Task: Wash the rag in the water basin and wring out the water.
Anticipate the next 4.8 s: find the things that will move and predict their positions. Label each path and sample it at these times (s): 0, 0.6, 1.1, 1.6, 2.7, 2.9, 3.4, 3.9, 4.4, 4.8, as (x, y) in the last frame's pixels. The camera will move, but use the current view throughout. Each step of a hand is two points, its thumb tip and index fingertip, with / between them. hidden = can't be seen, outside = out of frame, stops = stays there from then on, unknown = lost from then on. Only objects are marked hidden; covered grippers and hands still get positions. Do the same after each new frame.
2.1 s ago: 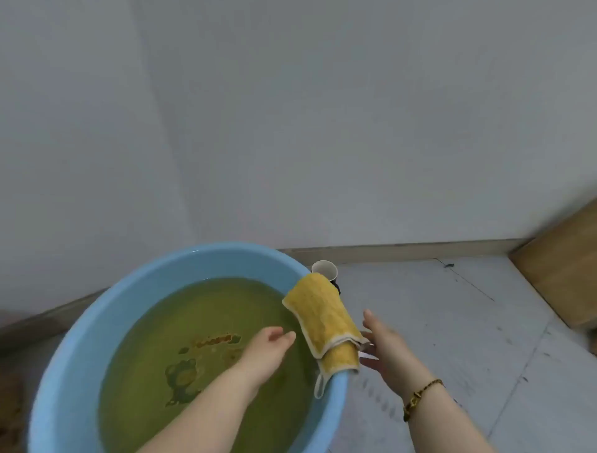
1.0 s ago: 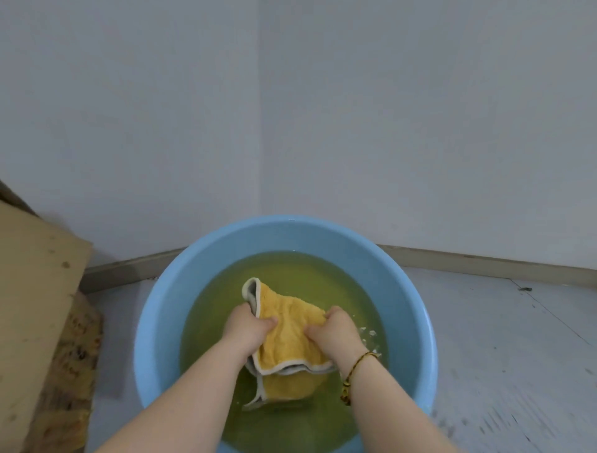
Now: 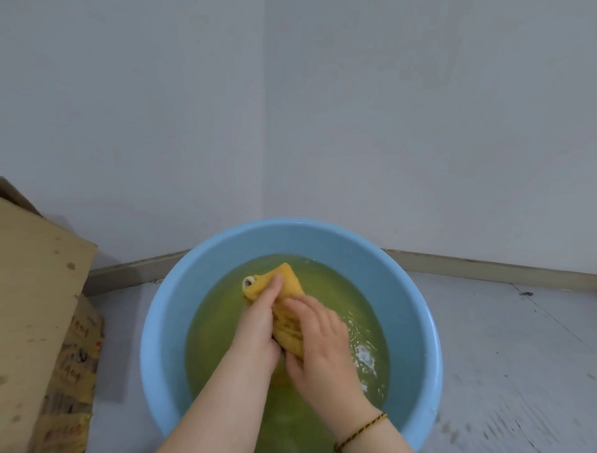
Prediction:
yellow rag with white trim: (282, 308) (301, 354) (316, 329) (286, 325) (317, 340) (320, 332) (324, 320) (331, 235) hidden hidden
left hand: (285, 267)/(294, 280) (329, 343)/(332, 347) (307, 321)/(311, 307) (285, 271)/(299, 294) (311, 377)/(313, 365) (297, 329)/(306, 327) (303, 310)/(299, 321) (313, 234)/(323, 220) unknown
right hand: (289, 342)/(281, 291) (329, 299)/(313, 290) (307, 355)/(319, 350) (307, 326)/(299, 309) (330, 316)/(317, 317) (332, 328)/(329, 335) (301, 337)/(315, 335) (317, 274)/(330, 265) unknown

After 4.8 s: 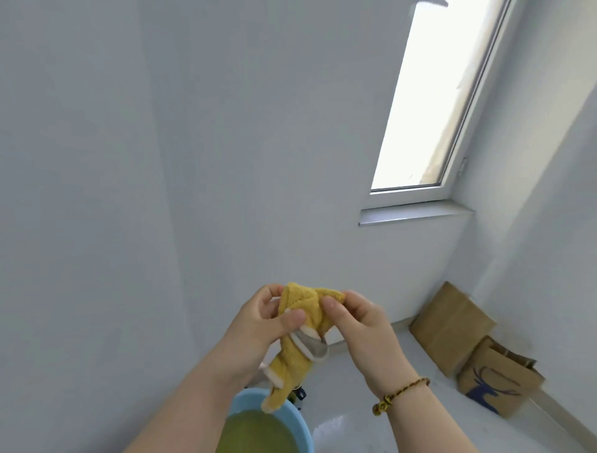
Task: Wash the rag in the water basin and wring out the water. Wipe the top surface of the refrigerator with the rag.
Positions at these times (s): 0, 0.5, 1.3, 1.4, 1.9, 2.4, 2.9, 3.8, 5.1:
yellow rag with white trim: (302, 334) outside hidden hidden hidden hidden hidden hidden hidden
left hand: (309, 315)/(301, 293) outside unknown
right hand: (319, 297)/(311, 311) outside unknown

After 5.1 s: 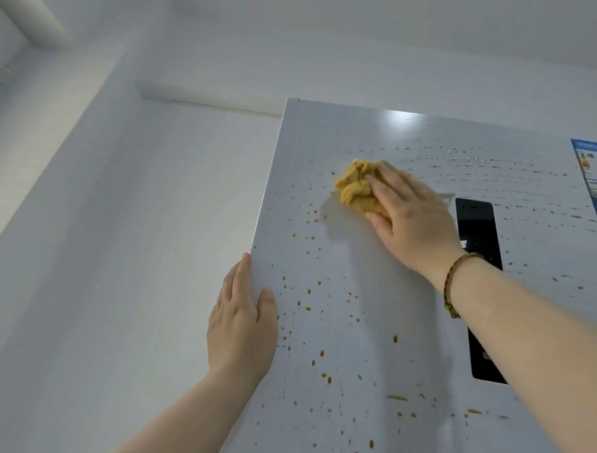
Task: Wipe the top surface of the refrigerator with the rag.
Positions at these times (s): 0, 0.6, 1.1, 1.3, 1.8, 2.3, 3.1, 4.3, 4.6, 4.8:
yellow rag with white trim: (364, 190) (333, 135) (281, 150) (322, 106) (294, 145) (310, 143) (404, 178) (479, 170) (488, 186) (506, 188)
left hand: (260, 282)/(239, 243) (263, 284)/(238, 242) (262, 282)/(238, 242) (263, 284)/(240, 242) (263, 282)/(237, 241) (258, 283)/(236, 236) (470, 281)/(428, 230) (479, 296)/(435, 234) (434, 287)/(413, 262) (453, 288)/(416, 250)
right hand: (361, 207)/(364, 174) (336, 147)/(333, 118) (287, 161)/(273, 131) (321, 122)/(327, 97) (295, 159)/(288, 128) (314, 156)/(310, 125) (414, 192)/(395, 160) (487, 185)/(477, 152) (492, 201)/(486, 169) (514, 206)/(500, 173)

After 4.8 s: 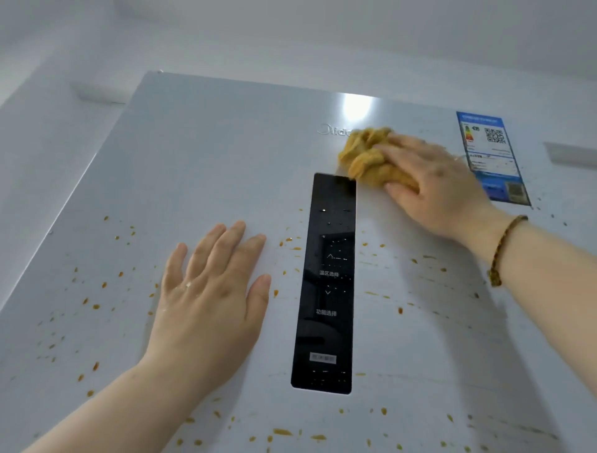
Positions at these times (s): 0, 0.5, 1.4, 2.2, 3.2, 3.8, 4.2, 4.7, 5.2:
yellow rag with white trim: (373, 159) (393, 170) (451, 172) (509, 139) (547, 288) (514, 293) (496, 331) (435, 307) (377, 296)
left hand: (265, 271)/(261, 232) (418, 313)/(391, 277) (486, 354)/(429, 325) (461, 339)/(430, 331) (458, 352)/(409, 311) (461, 368)/(416, 326) (484, 378)/(439, 328) (275, 352)/(235, 287) (249, 367)/(220, 284)
right hand: (379, 178)/(370, 143) (407, 181)/(383, 145) (463, 185)/(443, 148) (517, 154)/(502, 120) (573, 313)/(541, 267) (541, 318)/(514, 274) (517, 365)/(492, 313) (460, 334)/(434, 286) (400, 323)/(376, 276)

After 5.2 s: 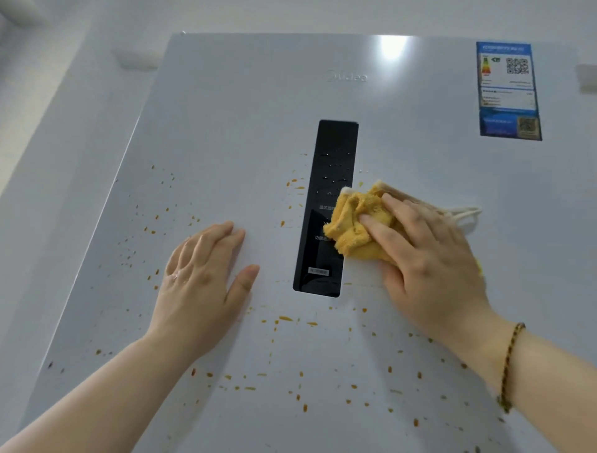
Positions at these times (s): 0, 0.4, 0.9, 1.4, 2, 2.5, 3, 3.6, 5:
yellow rag with white trim: (366, 225) (353, 173) (305, 170) (235, 203) (179, 216) (116, 195) (96, 235) (180, 208) outside
left hand: (254, 267)/(239, 217) (254, 261)/(242, 228) (233, 260)/(244, 229) (93, 256)/(94, 226) (65, 292)/(96, 287) (68, 306)/(89, 292) (32, 321)/(62, 320) (46, 318)/(66, 302) outside
right hand: (383, 246)/(366, 209) (358, 197)/(354, 167) (306, 193)/(304, 163) (235, 228)/(236, 197) (187, 238)/(185, 219) (119, 201)/(92, 171) (103, 242)/(72, 214) (184, 236)/(186, 222) (591, 231)/outside

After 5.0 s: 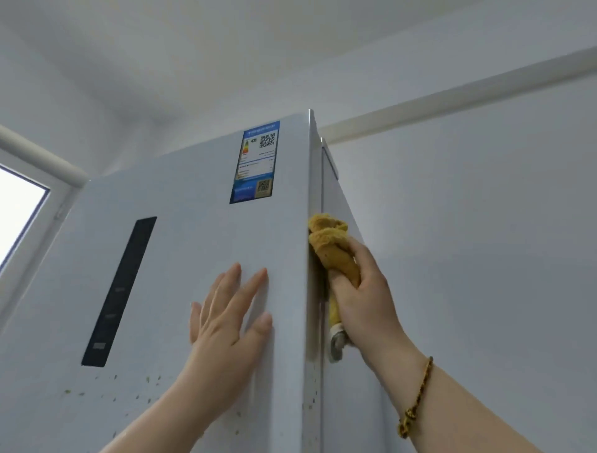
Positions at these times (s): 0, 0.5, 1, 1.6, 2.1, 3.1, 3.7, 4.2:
yellow rag with white trim: (335, 262) (315, 147) (316, 183) (325, 305) (324, 312) outside outside hidden
left hand: (270, 314)/(264, 263) (272, 326)/(276, 269) (275, 325)/(276, 273) (272, 328)/(273, 284) (271, 370)/(271, 315) (245, 356)/(247, 296) (249, 405)/(254, 339) (235, 446)/(243, 370)
right hand: (327, 263)/(321, 227) (309, 142)/(308, 117) (305, 177)/(307, 148) (315, 307)/(307, 270) (317, 317)/(306, 280) outside outside outside

